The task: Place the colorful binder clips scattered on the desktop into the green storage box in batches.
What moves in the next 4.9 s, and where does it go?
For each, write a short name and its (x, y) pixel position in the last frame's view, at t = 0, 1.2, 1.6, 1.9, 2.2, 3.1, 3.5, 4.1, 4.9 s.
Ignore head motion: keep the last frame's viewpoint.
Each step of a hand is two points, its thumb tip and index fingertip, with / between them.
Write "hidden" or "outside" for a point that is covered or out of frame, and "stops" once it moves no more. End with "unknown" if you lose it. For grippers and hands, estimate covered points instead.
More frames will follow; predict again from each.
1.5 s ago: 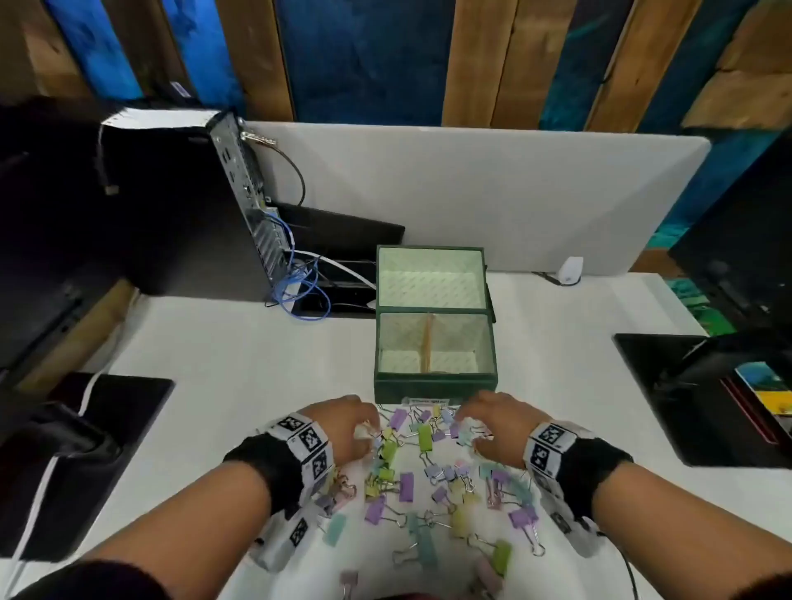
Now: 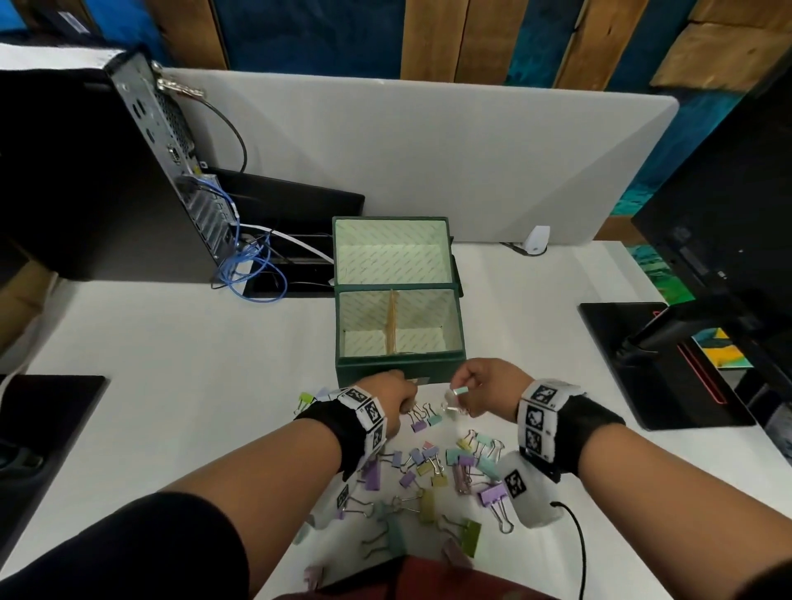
small teal binder clip: (433, 418) (435, 418) hidden hidden hidden (419, 329) hidden hidden hidden
small yellow binder clip: (464, 444) (464, 444) (464, 444) (464, 444) (467, 444) (461, 325) hidden hidden hidden
small purple and teal binder clips: hidden hidden hidden hidden hidden hidden hidden (457, 457) (480, 425)
left hand: (390, 419)/(404, 413) (426, 414)/(442, 397) (423, 438)/(449, 416) (413, 427)/(434, 419) (413, 420)/(430, 420) (424, 347)/(434, 333) (433, 312)/(443, 294) (379, 437)/(399, 418) (374, 460)/(396, 427)
right hand: (455, 400)/(453, 391) (493, 445)/(467, 420) (476, 448)/(451, 425) (476, 443)/(449, 426) (480, 447)/(453, 433) (470, 343)/(457, 332) (479, 343)/(459, 324) (478, 458)/(442, 447) (475, 436)/(474, 430)

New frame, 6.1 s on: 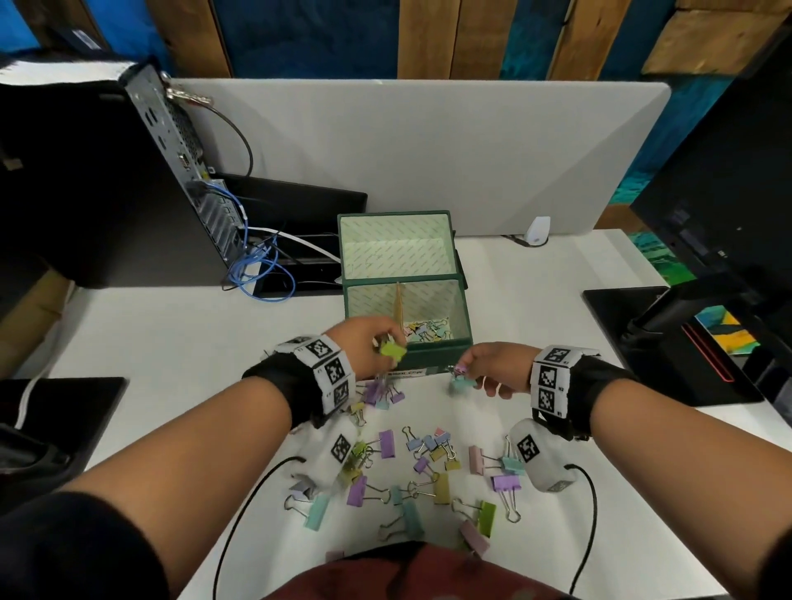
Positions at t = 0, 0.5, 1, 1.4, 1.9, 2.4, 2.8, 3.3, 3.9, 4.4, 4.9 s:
lime green binder clip: (392, 351) (411, 327) (394, 328) (382, 329) (368, 330) stops
small purple and teal binder clips: (460, 377) (436, 333) (419, 319) (431, 298) hidden hidden hidden hidden hidden hidden hidden
bunch of small pastel binder clips: hidden hidden hidden (424, 443) (424, 443) (425, 443) (426, 441) (437, 434) (448, 405) (452, 311) hidden
small lilac binder clip: (396, 397) (396, 397) (396, 397) (396, 397) (396, 397) (396, 397) hidden hidden hidden (398, 333) (427, 309)
left hand: (396, 361)/(405, 346) (420, 344)/(419, 310) (415, 332)/(420, 309) (415, 332)/(431, 279) (372, 308)/(376, 294) (400, 371)/(413, 362) (391, 410)/(416, 390) (383, 415)/(400, 404) (386, 408)/(402, 406) (409, 343)/(415, 332) (426, 322)/(441, 303)
right hand: (464, 373)/(462, 376) (438, 331)/(437, 328) (409, 321)/(412, 325) (423, 300)/(420, 301) (447, 333)/(427, 326) (447, 455)/(410, 433) (445, 450)/(410, 428) (453, 446)/(423, 430) (451, 407)/(440, 408) (451, 319)/(439, 302) (498, 342)/(474, 333)

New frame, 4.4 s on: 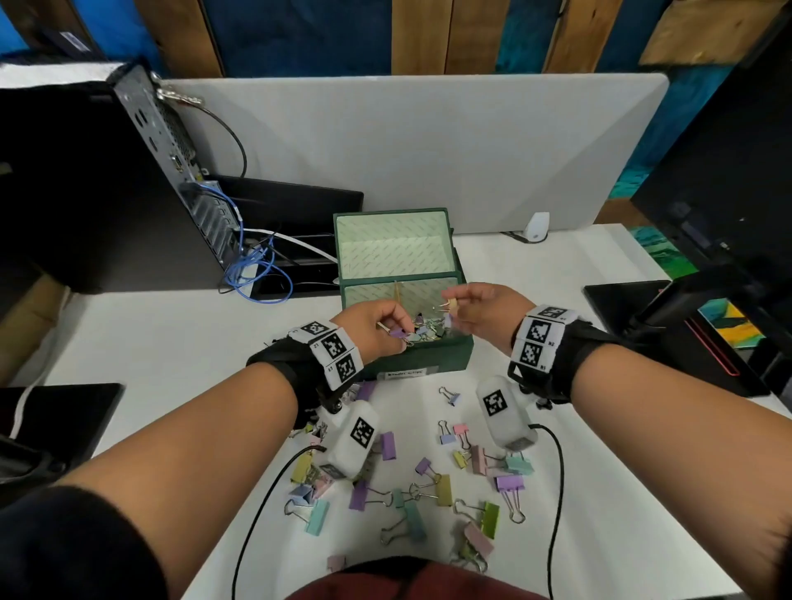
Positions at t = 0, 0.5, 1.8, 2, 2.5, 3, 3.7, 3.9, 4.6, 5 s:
purple binder clip: (509, 482) (509, 482) (509, 482) (509, 482) (509, 482) (509, 482) (509, 482) (509, 482) (509, 482) (525, 450)
teal binder clip: (517, 465) (517, 465) (517, 465) (517, 465) (517, 465) (517, 465) (517, 465) (517, 465) (521, 438) (516, 433)
pink binder clip: (478, 460) (478, 460) (478, 460) (478, 460) (478, 460) (478, 460) (478, 460) (478, 460) (482, 452) (462, 437)
small purple binder clip: (423, 466) (423, 466) (432, 442) (433, 439) (427, 431) (391, 347) hidden hidden hidden hidden
small pink binder clip: (460, 429) (460, 429) (463, 414) (467, 414) (486, 398) (464, 349) hidden hidden hidden hidden
small lilac binder clip: (396, 333) (426, 308) hidden hidden hidden hidden hidden hidden hidden hidden
left hand: (407, 343)/(413, 332) (424, 321)/(440, 302) (423, 451)/(445, 427) (425, 436)/(438, 429) (416, 436)/(425, 425) (408, 361)/(404, 352) (445, 310)/(446, 293) (468, 371)/(472, 353) (476, 458)/(493, 443) (457, 439)/(466, 430)
right hand: (450, 317)/(437, 300) (498, 340)/(473, 331) (459, 430)/(444, 402) (460, 433)/(454, 409) (479, 413)/(468, 410) (463, 339)/(458, 344) (502, 351)/(481, 346) (520, 427)/(502, 417) (515, 447)/(511, 424) (512, 461)/(498, 425)

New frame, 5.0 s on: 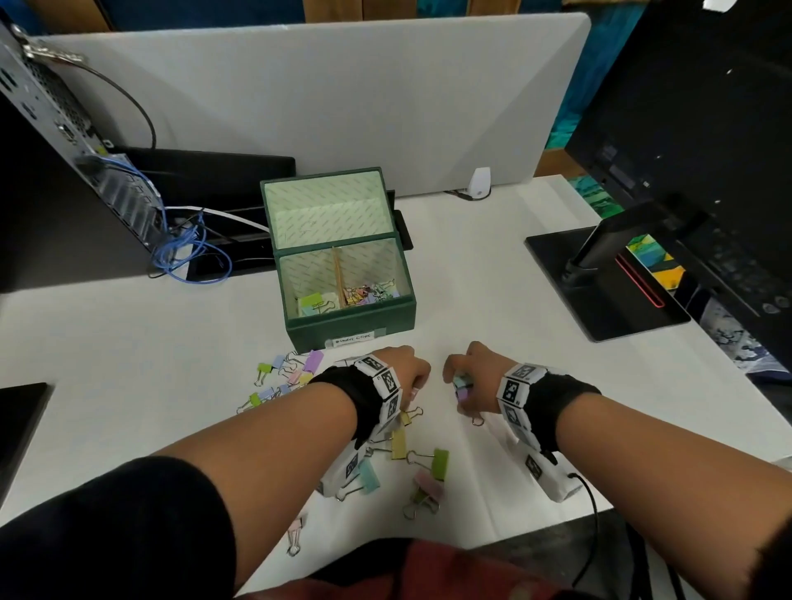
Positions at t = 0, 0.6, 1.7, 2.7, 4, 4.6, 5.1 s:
purple binder clip: (463, 393) (457, 369) hidden hidden hidden hidden hidden
teal binder clip: (460, 381) (456, 359) hidden hidden hidden hidden hidden
pink binder clip: (413, 392) (394, 383) (309, 282) (324, 303) hidden hidden hidden
purple binder clip: (335, 409) (335, 409) (335, 409) (340, 410) (306, 302) (306, 302) hidden
purple binder clip: (313, 360) (313, 360) (313, 360) hidden hidden hidden (295, 271)
left hand: (406, 394)/(416, 385) (393, 390)/(398, 374) (308, 289)/(308, 272) (312, 385)/(336, 357) (304, 384)/(313, 378) (299, 384)/(313, 379) (311, 275)/(309, 270)
right hand: (461, 408)/(447, 377) (452, 389)/(446, 360) (344, 284)/(328, 273) (345, 423)/(329, 395) (332, 301)/(326, 271) (413, 417)/(392, 396) (417, 410)/(415, 405)

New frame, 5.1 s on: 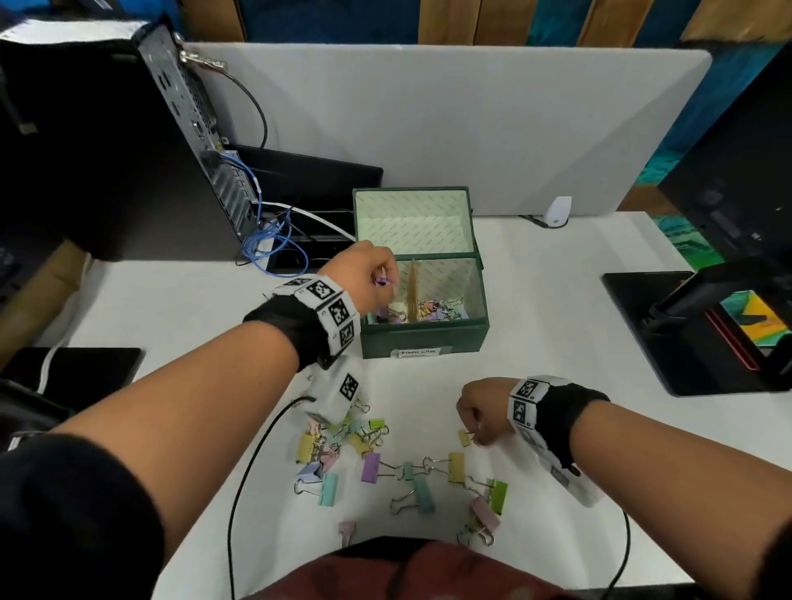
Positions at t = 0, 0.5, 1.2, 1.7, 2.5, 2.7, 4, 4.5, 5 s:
small yellow binder clip: (465, 437) (463, 434) (440, 339) hidden hidden hidden hidden hidden hidden
purple binder clip: (381, 281) (390, 315) hidden hidden hidden hidden hidden hidden hidden
bunch of small pastel binder clips: hidden hidden hidden hidden hidden (321, 369) (298, 390) (273, 378) (334, 311)
left hand: (396, 287)/(395, 282) (362, 305)/(364, 294) (351, 405)/(369, 389) (353, 399)/(367, 397) (369, 320)/(378, 315) (310, 382)/(328, 356) (302, 397)/(303, 388) (288, 383)/(279, 377) (340, 319)/(339, 314)
right hand: (477, 436)/(477, 431) (474, 429)/(454, 424) (452, 347)/(453, 343) (443, 345)/(437, 340) (432, 404)/(417, 394) (405, 418)/(367, 418) (351, 407)/(341, 414) (379, 393)/(364, 396) (408, 302)/(408, 297)

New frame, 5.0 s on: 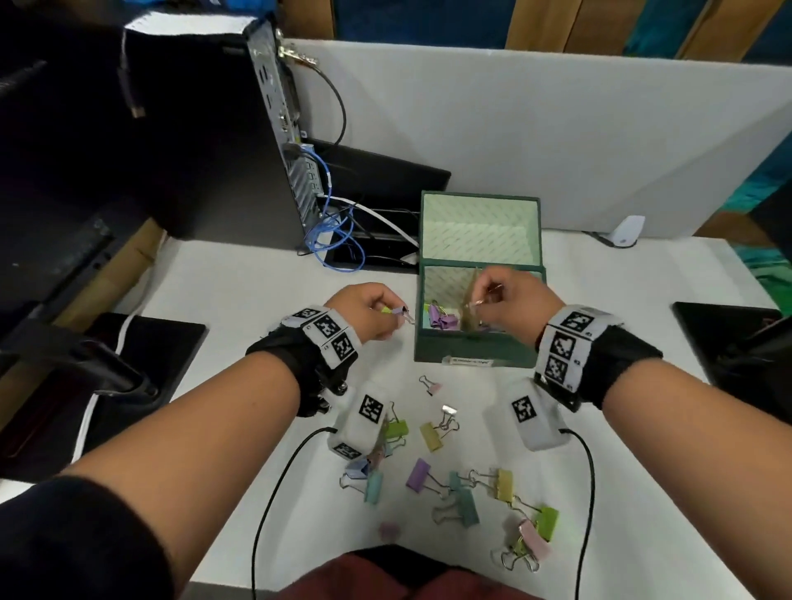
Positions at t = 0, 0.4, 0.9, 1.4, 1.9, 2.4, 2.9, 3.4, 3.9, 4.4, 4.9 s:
bunch of small pastel binder clips: (395, 310) (484, 294) hidden hidden hidden hidden hidden hidden hidden hidden hidden
small pink binder clip: (432, 387) (432, 387) (432, 387) (446, 382) (462, 377) (478, 372) (489, 316) hidden hidden hidden hidden
small blue binder clip: hidden hidden hidden hidden hidden hidden (373, 402) (352, 381) (409, 307) hidden hidden
small teal binder clip: hidden hidden hidden hidden hidden hidden hidden (390, 453) (417, 435) (453, 370) (491, 305)
left hand: (400, 319)/(401, 314) (487, 297)/(489, 291) (412, 311)/(425, 297) (328, 424)/(356, 390) (350, 409)/(357, 398) (358, 405)/(389, 396) (354, 413)/(380, 397) (352, 391)/(351, 380) (415, 320)/(410, 307) (505, 270)/(503, 258) (384, 376)/(393, 362)
right hand: (471, 310)/(474, 306) (543, 305)/(518, 293) (490, 366)/(472, 367) (455, 417)/(411, 398) (462, 411)/(447, 410) (466, 386)/(461, 384) (479, 329)/(467, 297) (405, 456)/(378, 444) (431, 423)/(418, 420) (441, 432)/(434, 413) (488, 318)/(492, 305)

